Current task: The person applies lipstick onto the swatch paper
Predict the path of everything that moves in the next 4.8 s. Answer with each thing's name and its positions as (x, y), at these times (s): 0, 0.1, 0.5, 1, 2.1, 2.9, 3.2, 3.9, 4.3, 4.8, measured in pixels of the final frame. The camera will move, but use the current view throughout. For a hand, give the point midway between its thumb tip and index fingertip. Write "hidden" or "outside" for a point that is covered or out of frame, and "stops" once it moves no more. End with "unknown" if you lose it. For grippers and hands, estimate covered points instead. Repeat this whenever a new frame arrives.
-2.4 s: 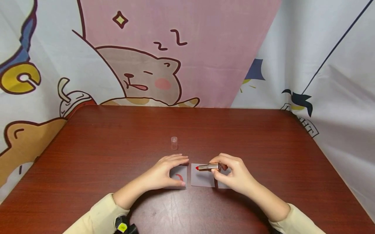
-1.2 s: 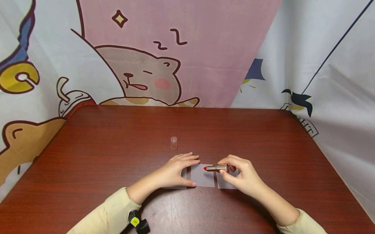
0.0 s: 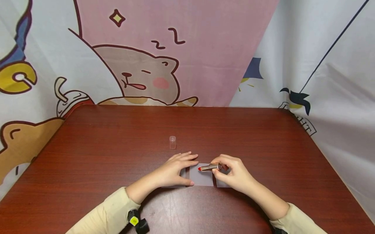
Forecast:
red lipstick in gold tube: (212, 167) (212, 167) (210, 167) (210, 168) (213, 172) (215, 175) (216, 175) (218, 171) (220, 169) (223, 167)
right hand: (216, 170) (216, 170) (214, 170) (214, 171) (216, 176) (219, 178) (220, 178) (222, 175) (224, 172) (228, 170)

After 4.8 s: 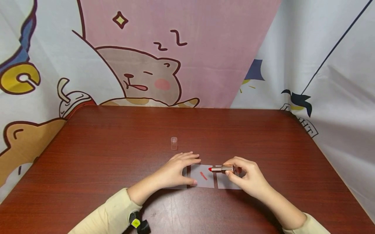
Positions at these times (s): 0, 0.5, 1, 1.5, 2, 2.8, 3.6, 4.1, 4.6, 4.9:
red lipstick in gold tube: (224, 168) (232, 168) (241, 168) (245, 169) (244, 170) (242, 171) (239, 172) (239, 172) (240, 174) (241, 176)
left hand: (203, 172) (210, 172) (219, 174) (225, 176) stops
right hand: (229, 171) (237, 170) (246, 171) (250, 171) (249, 172) (247, 173) (244, 174) (243, 174) (244, 177) (246, 180)

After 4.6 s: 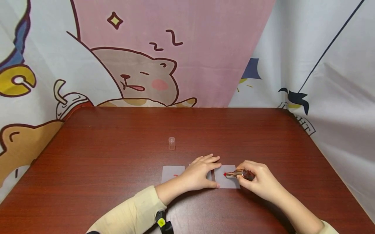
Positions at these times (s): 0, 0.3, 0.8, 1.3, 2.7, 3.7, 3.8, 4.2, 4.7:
red lipstick in gold tube: (237, 173) (238, 176) (240, 179) (242, 176) (242, 164) (234, 150) (233, 149) (227, 145) (220, 140)
right hand: (242, 176) (243, 179) (245, 182) (247, 179) (248, 167) (241, 154) (240, 153) (234, 148) (227, 143)

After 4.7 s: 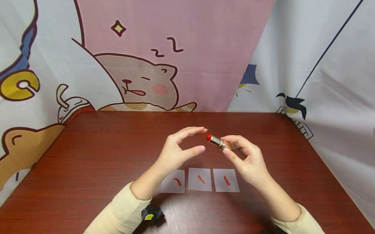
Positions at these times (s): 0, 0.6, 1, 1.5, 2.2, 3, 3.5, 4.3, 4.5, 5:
red lipstick in gold tube: (220, 143) (208, 139) (203, 139) (202, 141) stops
left hand: (209, 139) (202, 134) (202, 135) (203, 139) stops
right hand: (226, 146) (215, 142) (210, 142) (209, 145) (208, 147) (208, 147) (208, 148) (207, 149) (208, 148) (209, 145)

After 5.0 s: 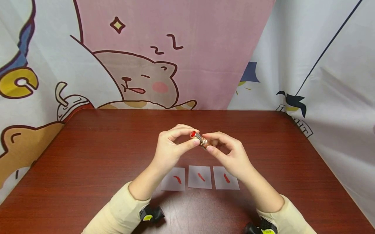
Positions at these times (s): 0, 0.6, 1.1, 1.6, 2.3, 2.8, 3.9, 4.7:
left hand: (203, 138) (203, 138) (203, 138) (204, 139) (204, 139) (203, 138) (192, 127) (177, 126)

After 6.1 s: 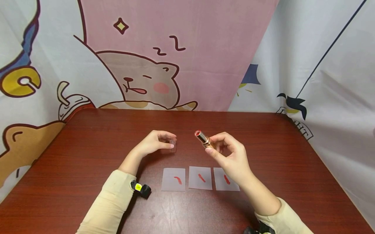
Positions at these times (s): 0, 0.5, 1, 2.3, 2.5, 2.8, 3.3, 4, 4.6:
clear lipstick cap: (173, 146) (173, 146) (173, 145) (175, 129) (176, 127) (177, 126) (176, 126) (179, 127) (184, 131)
left hand: (179, 143) (178, 144) (178, 143) (178, 125) (179, 124) (178, 122) (176, 120) (176, 120) (183, 125)

